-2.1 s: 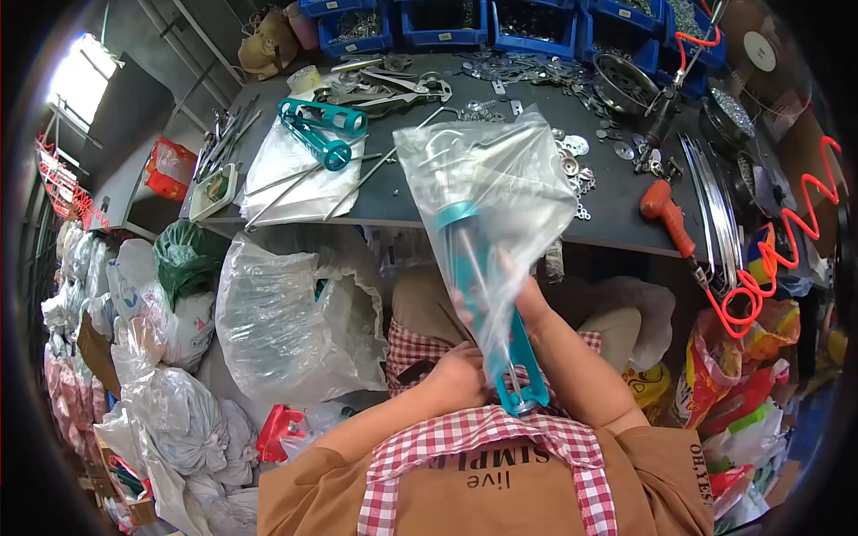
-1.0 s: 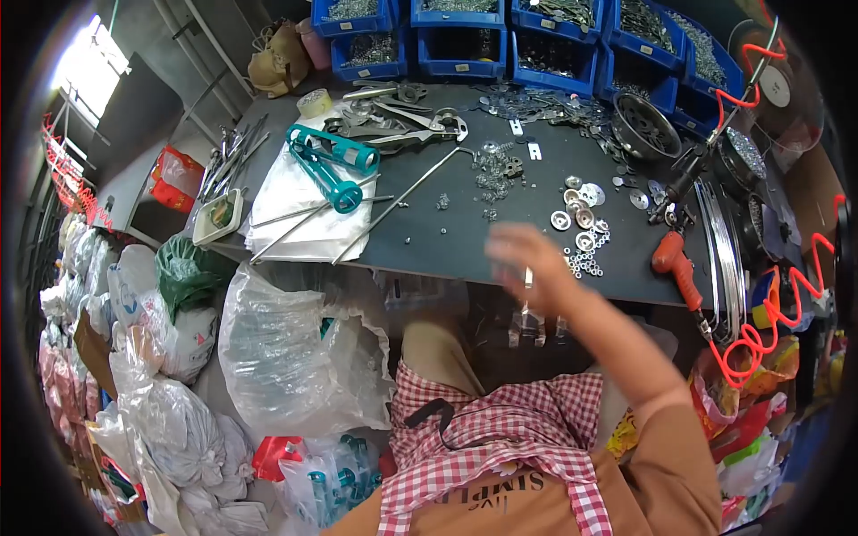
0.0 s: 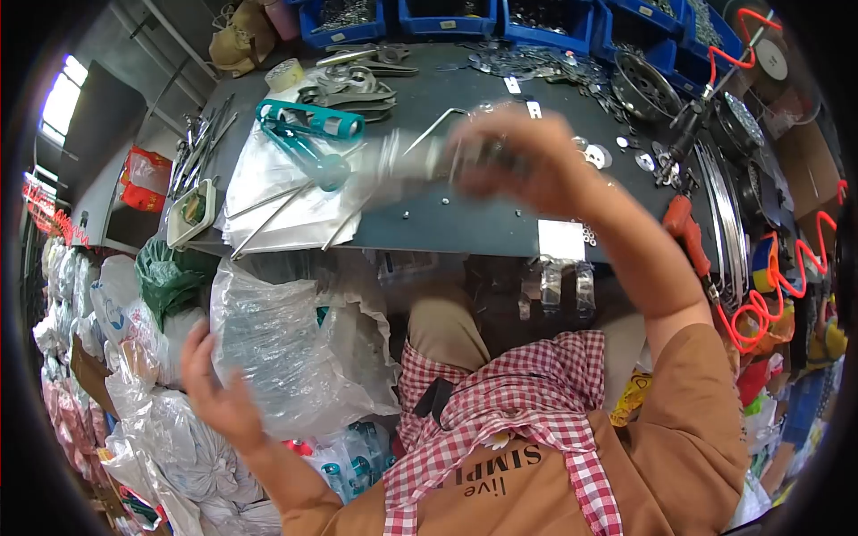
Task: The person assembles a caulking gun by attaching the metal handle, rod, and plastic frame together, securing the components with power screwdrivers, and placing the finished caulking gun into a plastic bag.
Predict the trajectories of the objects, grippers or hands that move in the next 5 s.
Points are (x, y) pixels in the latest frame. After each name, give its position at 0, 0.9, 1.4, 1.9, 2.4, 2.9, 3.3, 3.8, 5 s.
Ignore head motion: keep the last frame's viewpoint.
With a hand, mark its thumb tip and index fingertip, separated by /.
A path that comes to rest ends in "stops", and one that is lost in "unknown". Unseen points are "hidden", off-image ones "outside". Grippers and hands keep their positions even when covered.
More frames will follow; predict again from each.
metal caulking gun handle: (442, 158) (410, 274) (506, 215) (482, 134) (502, 153) (518, 202) (455, 253) (470, 225) (546, 252)
small coil spring: hidden (507, 177) (522, 268) (553, 243) (554, 220) (535, 234) hidden hidden hidden
flat metal release plate: (534, 110) (534, 110) (534, 110) (534, 110) (534, 110) (534, 110) (535, 110) (581, 126) (541, 275)
left hand: (236, 360)/(208, 335) (401, 299)/(392, 259) (522, 280)/(493, 223) (485, 171)/(484, 134) (504, 188)/(498, 167) (516, 244)/(515, 220) (446, 287)/(445, 262) (455, 251)/(456, 229) (531, 276)/(532, 248)
right hand: (466, 181)/(452, 142) (508, 184)/(513, 173) (534, 269)/(524, 290) (557, 258)/(556, 239) (553, 242)/(553, 218) (527, 259)/(531, 236) (535, 105)/(548, 101) (576, 139)/(575, 131) (563, 310)/(564, 292)

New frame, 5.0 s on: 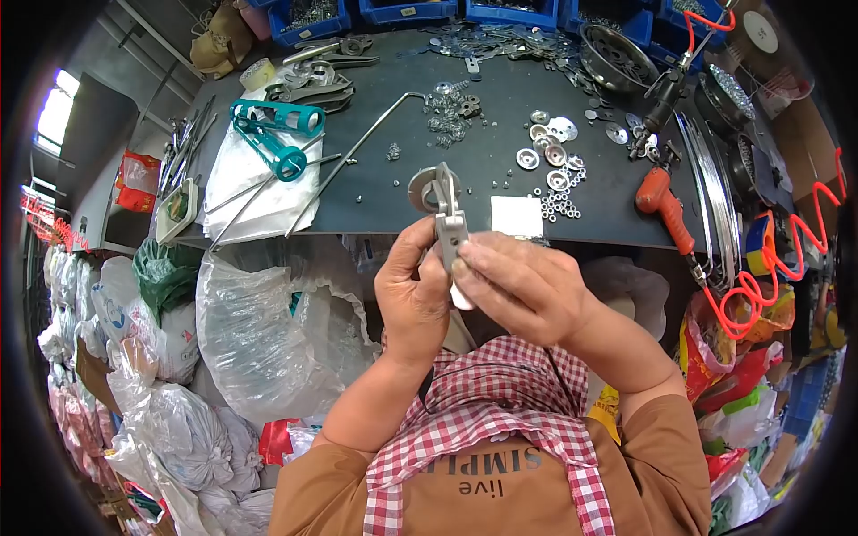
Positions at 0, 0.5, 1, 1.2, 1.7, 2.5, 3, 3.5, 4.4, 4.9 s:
metal caulking gun handle: (442, 221) (409, 255) (383, 252) (385, 230) (512, 274) (562, 320) (540, 310) (503, 292) (476, 244) (487, 245)
flat metal release plate: (453, 248) (404, 266) (374, 270) (371, 242) (491, 282) (554, 335) (533, 331) (499, 308) hidden hidden
small dark metal drive plate: hidden hidden (472, 102) (483, 171) (543, 260) hidden hidden hidden hidden hidden
hooked metal rod: hidden hidden hidden hidden hidden hidden hidden (672, 291) (548, 300) (524, 297)
left hand: (440, 249)/(447, 221) (408, 297)/(402, 251) (372, 292)/(373, 248) (364, 271)/(370, 220) (476, 322)/(494, 251) (543, 369)/(547, 302) (535, 372)/(515, 278) (502, 348)/(479, 257) (482, 291)/(472, 232) (467, 297)/(484, 243)
right hand: (478, 286)/(470, 264) (497, 140)/(491, 134) (484, 114)/(489, 110) (497, 171)/(475, 159) (559, 262)/(562, 253) (702, 249)/(699, 242) (734, 245)/(739, 241) (676, 292)/(661, 278) (589, 348)/(588, 319) (529, 319)/(518, 286)

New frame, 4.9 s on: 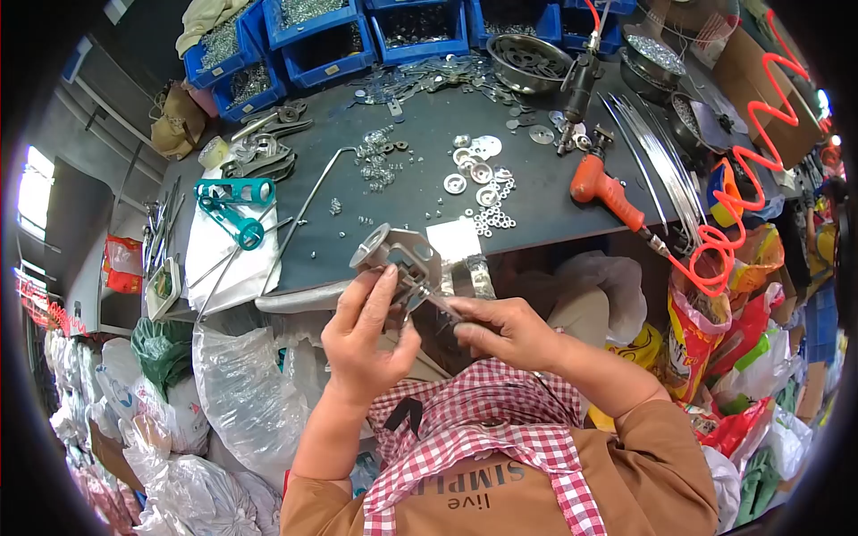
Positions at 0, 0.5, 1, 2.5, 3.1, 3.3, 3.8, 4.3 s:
metal caulking gun handle: (395, 272) (320, 264) (355, 261) (451, 309) stops
hooked metal rod: (449, 311) (383, 297) (399, 306) hidden hidden hidden hidden hidden
teal caulking gun frame: (229, 218) (229, 218) (229, 218) (229, 218) (229, 218) (229, 218) (229, 218) (217, 231)
left hand: (397, 320)/(392, 271) (330, 307)/(329, 262) (358, 307)/(367, 265) (501, 362)/(486, 338) (378, 348)/(383, 339) (251, 289)/(250, 282) (220, 219)/(227, 236) (212, 239)/(219, 240)
right hand: (462, 330)/(448, 303) (381, 130)/(367, 125) (374, 149)/(359, 127) (472, 316)/(480, 316) (519, 76)/(540, 75) (528, 79)/(539, 68) (532, 106)/(529, 101) (543, 70)/(537, 84)

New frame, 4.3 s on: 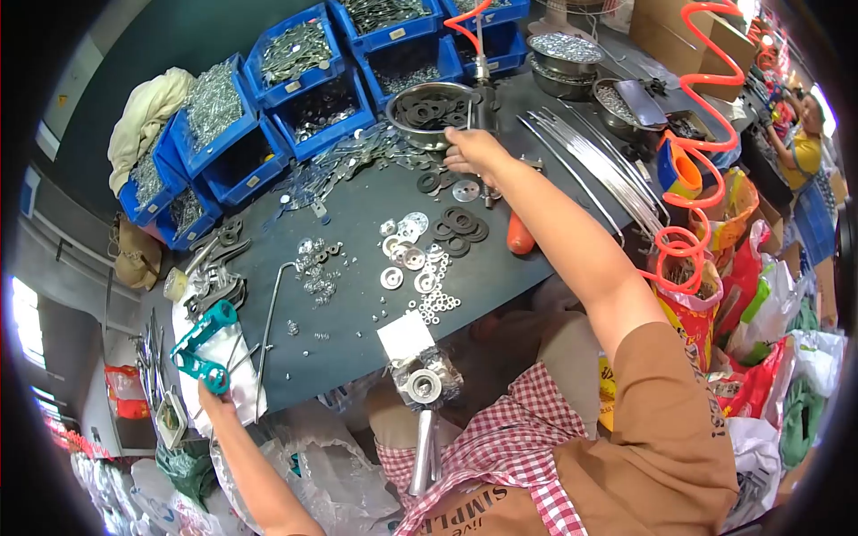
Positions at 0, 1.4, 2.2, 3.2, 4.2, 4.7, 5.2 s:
steel bowl: (433, 114) (360, 138) (342, 142) (256, 257) stops
large pile of black washers: (433, 113) (366, 189) (371, 208) stops
teal caulking gun frame: (200, 367) (218, 360) (218, 359) (218, 359) (274, 386) (275, 394) (320, 357)
black ring washer: hidden hidden hidden (399, 168) (419, 393) (422, 386) hidden
left hand: (198, 374)/(205, 372) (221, 372)/(218, 370) (221, 372)/(218, 369) (222, 371)/(219, 368) (313, 412)/(299, 406) (351, 409)/(317, 419) (427, 391)/(389, 397)
right hand: (444, 126)/(446, 138) (405, 143)/(404, 105) (379, 155)/(380, 160) (396, 172)/(400, 165) (452, 391)/(432, 377) (425, 406)/(413, 362) (425, 406)/(421, 362)

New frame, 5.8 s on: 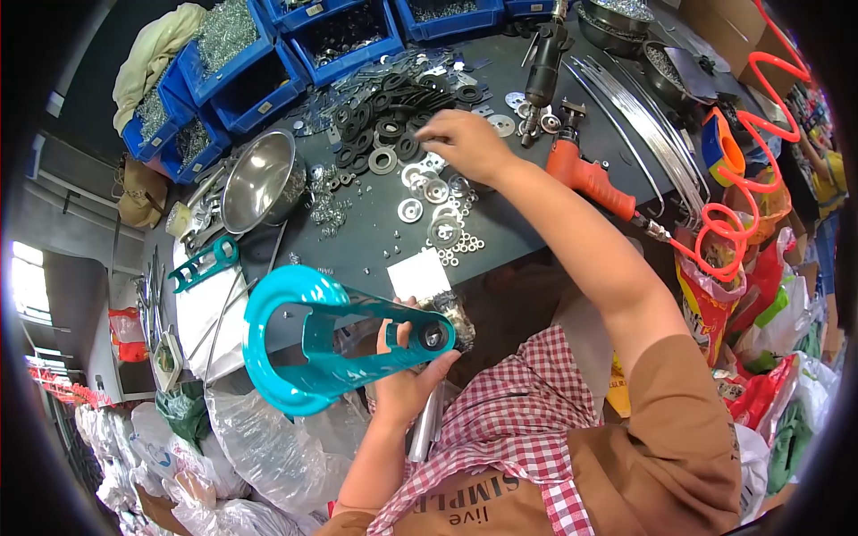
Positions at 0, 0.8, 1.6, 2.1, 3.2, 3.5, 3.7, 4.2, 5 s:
teal caulking gun frame: (342, 338) (352, 325) (322, 277) (325, 265) (325, 266) (311, 271) (318, 268) stops
black flanged socket: hidden (392, 104) (475, 314) (464, 344) (420, 345) (421, 340) stops
orange pneumatic screwdriver: (585, 176) (585, 176) (585, 176) (585, 176) (585, 176) (585, 176) (585, 176) (580, 159) (505, 275)
left hand: (456, 354)/(425, 319) (456, 358)/(414, 315) (452, 352)/(424, 324) (453, 352)/(412, 318) (445, 357)/(411, 316) (437, 362)/(398, 326) (437, 354)/(404, 324) stops
right hand: (425, 148)/(423, 137) (393, 99)/(392, 102) (501, 308)/(488, 299) (493, 350)/(480, 331) (461, 360)/(443, 350) (460, 357)/(433, 351) (502, 316)/(485, 303) (592, 185)/(602, 154) (527, 352)/(523, 294)

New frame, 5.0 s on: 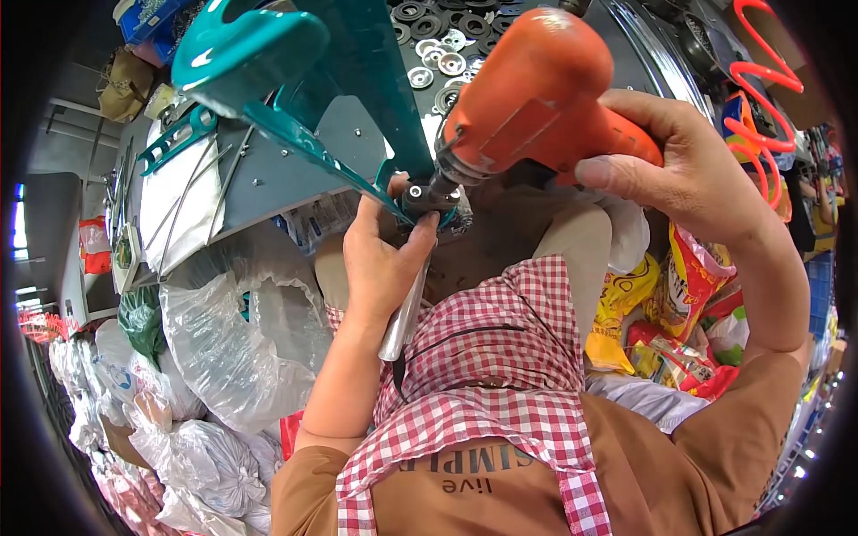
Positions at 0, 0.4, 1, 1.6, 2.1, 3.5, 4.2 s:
metal caulking gun handle: (408, 306) (408, 306) (408, 306) (408, 306) (408, 306) (408, 306) (428, 264)
teal caulking gun frame: (315, 100) (298, 102) (265, 83) (351, 27) (304, 56) (346, 93) (331, 123)
black flanged socket: (422, 200) (424, 201) (429, 200) (435, 200) (435, 200) (435, 200) (451, 190)
orange pneumatic screwdriver: (550, 105) (524, 110) (460, 116) (431, 91) (409, 114) (569, 71) (662, 76)
left hand: (431, 218)/(404, 181) (434, 218)/(408, 181) (433, 218)/(408, 191) (343, 117)/outside (363, 178)/(376, 4) (440, 181)/(410, 66) (433, 183)/(411, 96)
right hand: (584, 179)/(571, 127) (578, 191)/(561, 127) (563, 165)/(538, 110) (515, 168)/(601, 174) (495, 175)/(560, 162) (662, 121)/(642, 92) (600, 101)/(615, 81)

